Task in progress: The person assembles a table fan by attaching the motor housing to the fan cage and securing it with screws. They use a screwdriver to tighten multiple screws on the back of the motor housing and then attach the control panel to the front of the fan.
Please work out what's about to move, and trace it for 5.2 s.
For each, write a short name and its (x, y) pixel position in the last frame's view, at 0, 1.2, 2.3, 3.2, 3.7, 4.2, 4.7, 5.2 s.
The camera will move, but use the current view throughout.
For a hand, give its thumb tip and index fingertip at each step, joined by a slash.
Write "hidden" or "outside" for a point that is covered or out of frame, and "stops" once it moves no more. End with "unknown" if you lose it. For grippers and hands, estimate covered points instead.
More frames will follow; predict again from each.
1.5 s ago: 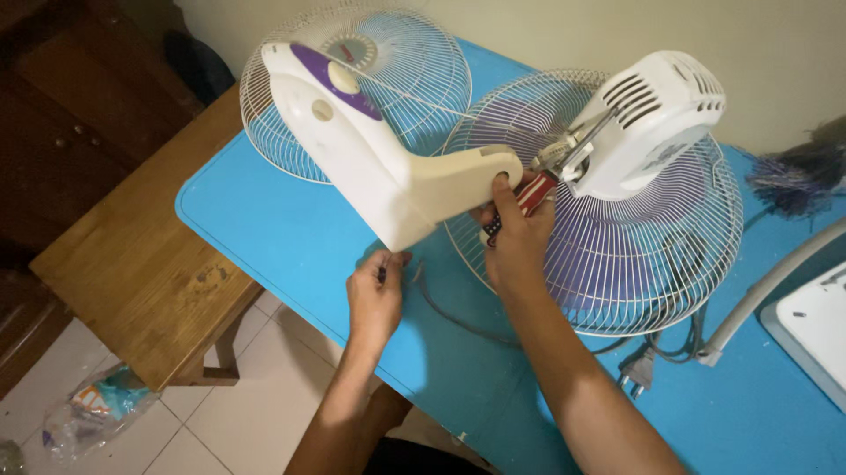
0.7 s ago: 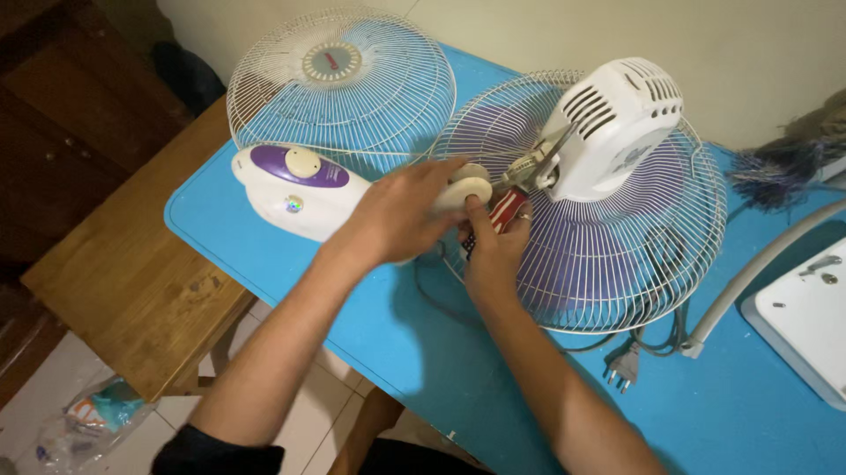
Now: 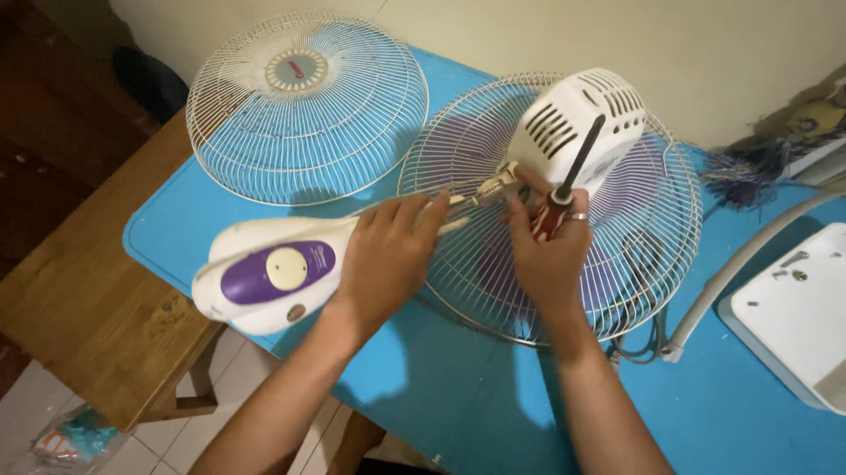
white and purple fan base: (301, 270) (327, 271) (318, 248) (343, 222) (342, 218) (341, 220) (341, 209) (340, 204)
screwdriver with flag-pattern handle: (559, 201) (540, 212) (537, 219) (534, 218) (540, 221) (533, 222) (540, 217) (536, 211)
left hand: (431, 231)/(444, 190) (438, 231)/(452, 182) (438, 211)/(449, 163) (467, 205)/(480, 157) (479, 201)/(488, 137) (490, 196)/(491, 145) (494, 184)/(495, 147) (498, 183)/(491, 164)
right hand: (511, 198)/(527, 180) (508, 205)/(513, 197) (504, 211)/(516, 208) (502, 213)/(513, 196) (507, 213)/(527, 183) (506, 216)/(528, 193) (509, 215)/(529, 186) (507, 210)/(524, 174)

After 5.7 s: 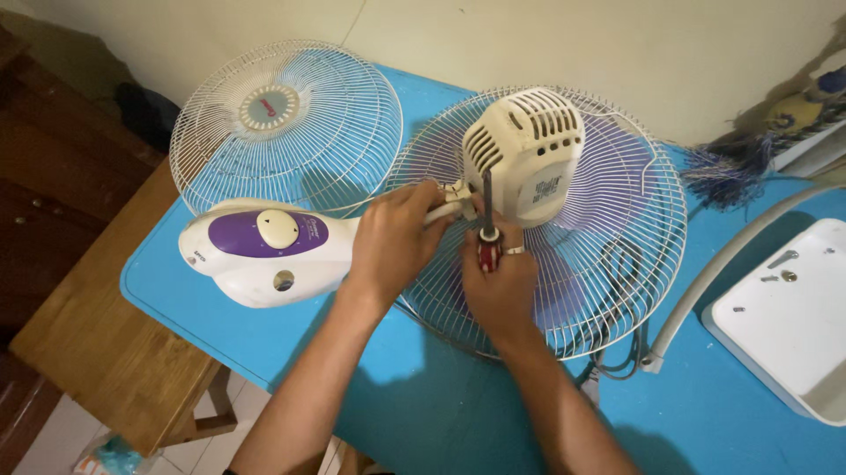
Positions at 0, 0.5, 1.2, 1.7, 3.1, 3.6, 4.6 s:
white and purple fan base: (291, 248) (300, 266) (304, 261) (318, 248) (352, 178) (351, 171) (360, 169)
screwdriver with flag-pattern handle: (489, 235) (459, 211) (448, 199) (491, 211) (478, 221) (480, 219) (483, 215)
left hand: (453, 215)/(436, 208) (449, 225)/(439, 208) (352, 303)/(302, 262) (372, 275)/(354, 253) (385, 245)/(271, 183) (385, 241)/(276, 177) (389, 238)/(286, 184)
right hand: (469, 232)/(484, 199) (453, 224)/(458, 185) (434, 221)/(446, 190) (473, 213)/(477, 183) (461, 218)/(465, 200) (462, 219)/(466, 199) (467, 214)/(471, 194)

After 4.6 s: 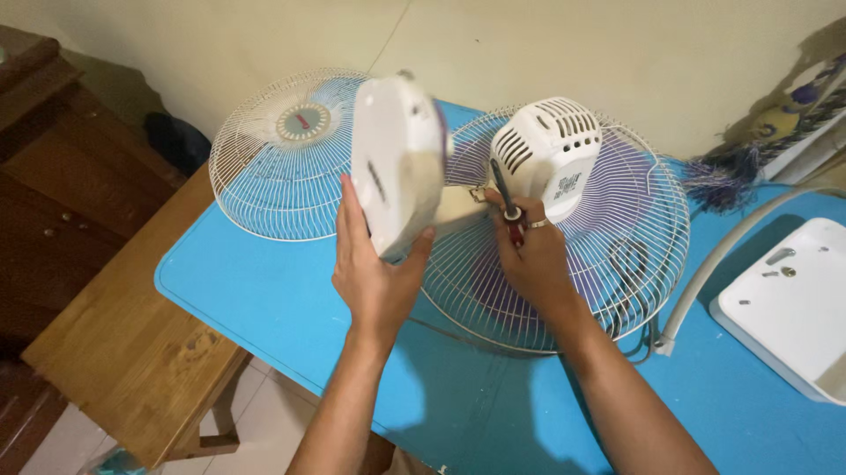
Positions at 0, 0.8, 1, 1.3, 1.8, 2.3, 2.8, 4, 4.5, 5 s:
white and purple fan base: (403, 172) (352, 239) (354, 241) (350, 238) (339, 233) (334, 227) (340, 214) (335, 180) (340, 173) (340, 185)
screwdriver with flag-pattern handle: (512, 215) (480, 215) (480, 217) (483, 216) (488, 208) (498, 206) (601, 192) (556, 172) (531, 183) (533, 181)
left hand: (427, 234)/(341, 181) (407, 259)/(391, 240) (411, 259)/(393, 240) (452, 299)/(404, 295) (474, 210)/(464, 187) (473, 208)/(466, 194) (478, 204)/(465, 186) (465, 182)/(452, 169) (462, 178)/(450, 168) (464, 199)/(457, 157)
right hand: (497, 215)/(501, 196) (480, 222)/(476, 192) (478, 224)/(477, 192) (485, 219)/(485, 192) (484, 213)/(499, 191) (492, 211)/(503, 187) (561, 195)/(580, 186) (519, 181)/(558, 163) (520, 194)/(550, 182) (529, 191)/(556, 179)

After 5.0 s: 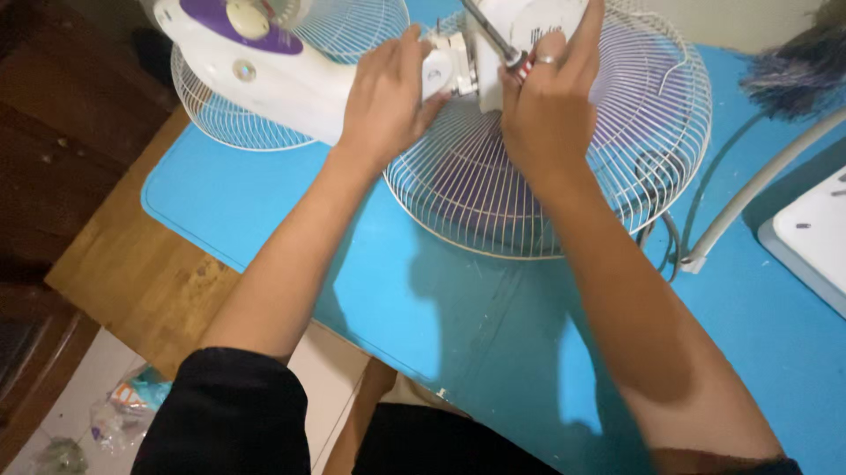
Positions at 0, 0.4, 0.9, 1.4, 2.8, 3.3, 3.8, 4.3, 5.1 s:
white and purple fan base: (284, 77) (280, 80) (276, 74) (277, 78) (339, 108) (339, 106) (348, 85) (344, 76) (328, 63)
fan motor housing with wire cage: (535, 86) (538, 87) (539, 84) (532, 112) stops
screwdriver with flag-pattern handle: (516, 61) (517, 68) (514, 62) (457, 72) (470, 97) (469, 93) (468, 89) (466, 79) (442, 75)
left hand: (436, 91)/(420, 33) (433, 99)/(425, 45) (439, 91)/(422, 49) (440, 92)/(420, 48) (370, 117)/(293, 99) (375, 121)/(295, 97) (380, 117)/(296, 102) (375, 119)/(376, 121) (424, 88)/(367, 109)
right hand: (511, 74)/(544, 56) (508, 70)/(549, 59) (511, 68)/(542, 64) (453, 91)/(458, 42) (453, 90)/(468, 88) unknown

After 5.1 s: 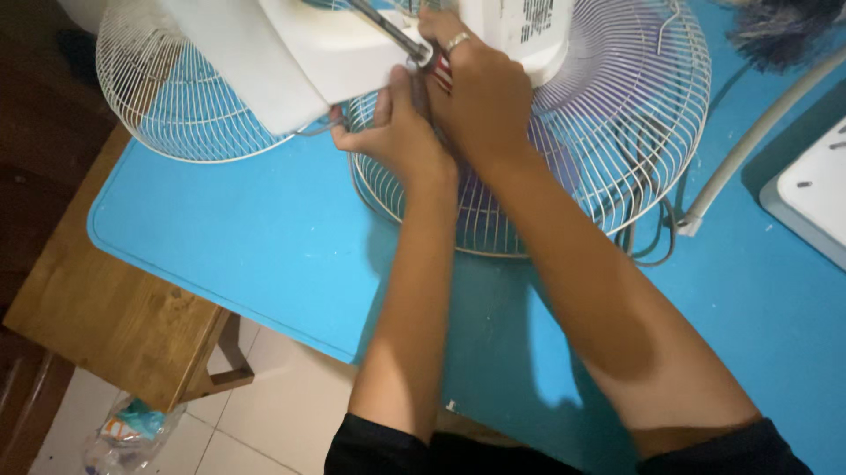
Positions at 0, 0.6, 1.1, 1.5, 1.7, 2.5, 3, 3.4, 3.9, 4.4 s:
white and purple fan base: (284, 50) (239, 27) (265, 32) (302, 63) (305, 66) (225, 11) (226, 6) (250, 33) (317, 70) (322, 65)
screwdriver with flag-pattern handle: (423, 55) (423, 60) (613, 85) (744, 124) (743, 128) (697, 172) stops
left hand: (402, 72)/(338, 102) (398, 53)/(345, 101) (385, 37)/(328, 82) (374, 45)/(326, 91) (376, 45)/(327, 96) (383, 37)/(328, 88) (384, 39)/(334, 86) (386, 33)/(336, 83) (378, 46)/(331, 94) (376, 45)/(332, 95)
right hand: (422, 61)/(426, 25) (436, 78)/(428, 23) (599, 103)/(621, 93) (730, 139)/(764, 121) (742, 142)/(767, 129) (497, 137)/(510, 96) (434, 140)/(416, 65) (445, 127)/(434, 56) (843, 117)/outside outside

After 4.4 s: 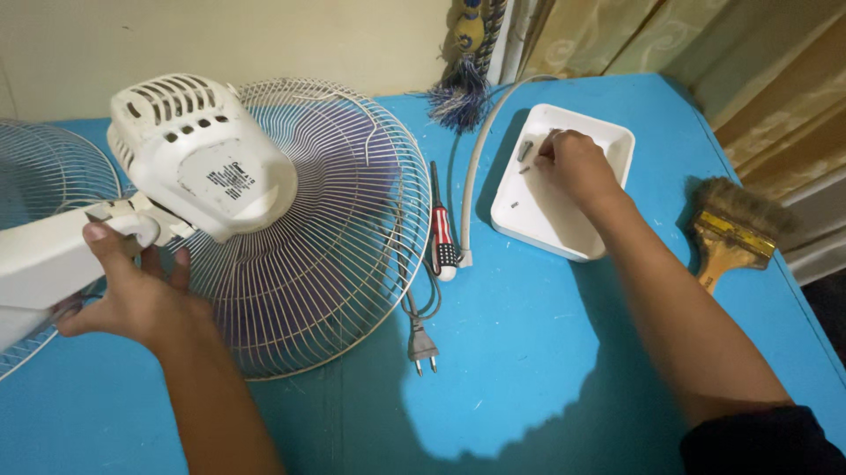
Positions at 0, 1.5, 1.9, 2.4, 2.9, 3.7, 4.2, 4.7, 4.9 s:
white and purple fan base: (33, 270) outside outside outside outside outside outside outside outside
long grey metal bolt: (525, 150) hidden hidden hidden hidden (139, 243) (142, 240) (129, 234) hidden
left hand: (92, 233)/(67, 288) (87, 225)/(61, 279) (80, 221)/(63, 280) (83, 224)/(68, 287) (86, 223)/(69, 286) (87, 225)/(73, 279) (97, 223)/(84, 275) stops
right hand: (542, 161)/(544, 152) (467, 139)/(464, 146) (188, 257)/(197, 245) (203, 269)/(201, 254) (262, 214)/(257, 212) (142, 264)/(154, 245) (140, 259)/(160, 252) (112, 243)/(131, 225) (119, 245)/(127, 230)

